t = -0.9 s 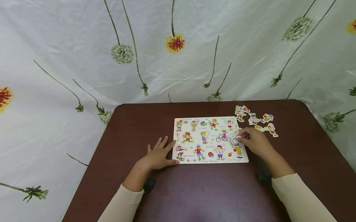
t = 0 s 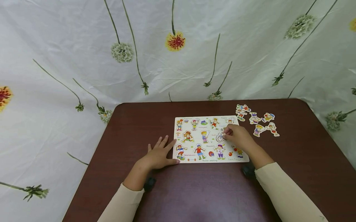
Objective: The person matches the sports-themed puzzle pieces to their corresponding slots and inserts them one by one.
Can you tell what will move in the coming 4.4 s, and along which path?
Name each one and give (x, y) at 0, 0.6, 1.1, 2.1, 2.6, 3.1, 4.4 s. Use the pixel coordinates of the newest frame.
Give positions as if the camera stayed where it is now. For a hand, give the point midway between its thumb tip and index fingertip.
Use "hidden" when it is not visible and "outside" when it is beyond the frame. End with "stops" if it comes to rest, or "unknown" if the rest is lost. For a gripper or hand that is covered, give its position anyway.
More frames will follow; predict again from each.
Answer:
yellow-haired athlete in purple puzzle piece: (259, 130) (259, 130) (259, 130) (259, 130) (259, 130) (258, 130) (247, 128)
right hand: (216, 135) (216, 136) (216, 133) (234, 120) (246, 121) (251, 127) (238, 128)

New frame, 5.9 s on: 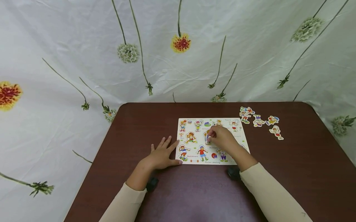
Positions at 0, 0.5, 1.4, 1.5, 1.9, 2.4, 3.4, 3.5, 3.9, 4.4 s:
right hand: (201, 138) (199, 139) (205, 128) (207, 127) (218, 122) (233, 120) (267, 126) (268, 128) (269, 132) (267, 133)

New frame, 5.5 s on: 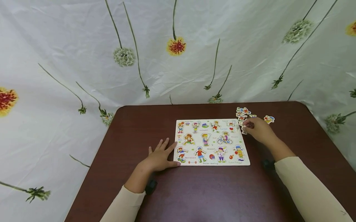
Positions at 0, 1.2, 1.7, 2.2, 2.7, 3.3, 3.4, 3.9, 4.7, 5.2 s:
racket player in red shorts puzzle piece: (244, 127) (232, 126) stops
skateboarder puzzle piece: (241, 117) (241, 117) (241, 117) (241, 117) (241, 117) (240, 118) (240, 118) (241, 118) (227, 124) (212, 133)
right hand: (236, 127) (223, 126) (224, 124) (236, 114) (236, 114) (233, 116) (233, 116) (234, 116) (219, 121) (203, 131)

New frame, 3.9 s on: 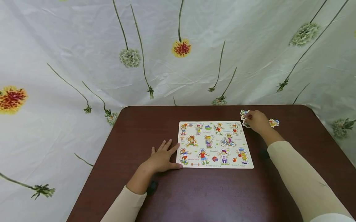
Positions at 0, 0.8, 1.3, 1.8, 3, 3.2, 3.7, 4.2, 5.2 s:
skateboarder puzzle piece: (245, 121) (231, 125) (215, 135) (197, 146) (186, 154) stops
right hand: (238, 118) (223, 123) (206, 133) (189, 143) (179, 152) (179, 152) (180, 145) (193, 130) (231, 113)

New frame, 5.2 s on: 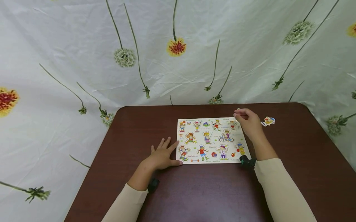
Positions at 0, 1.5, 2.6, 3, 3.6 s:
roller skater puzzle piece: hidden (242, 111) (242, 118) (234, 123) (220, 139)
right hand: (227, 112) (236, 110) (235, 116) (226, 122) (212, 138)

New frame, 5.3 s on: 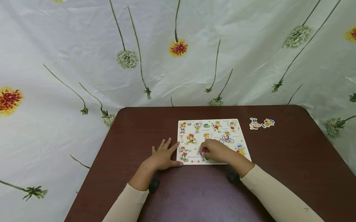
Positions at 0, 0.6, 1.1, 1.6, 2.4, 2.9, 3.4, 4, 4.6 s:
baseball player in white and purple puzzle piece: (255, 124) (255, 124) (255, 124) (255, 124) (255, 124) (255, 124) (254, 125) (251, 125) (243, 133)
right hand: (195, 154) (195, 154) (195, 147) (211, 131) (237, 122) (246, 122) (247, 125) (244, 125) (234, 134)

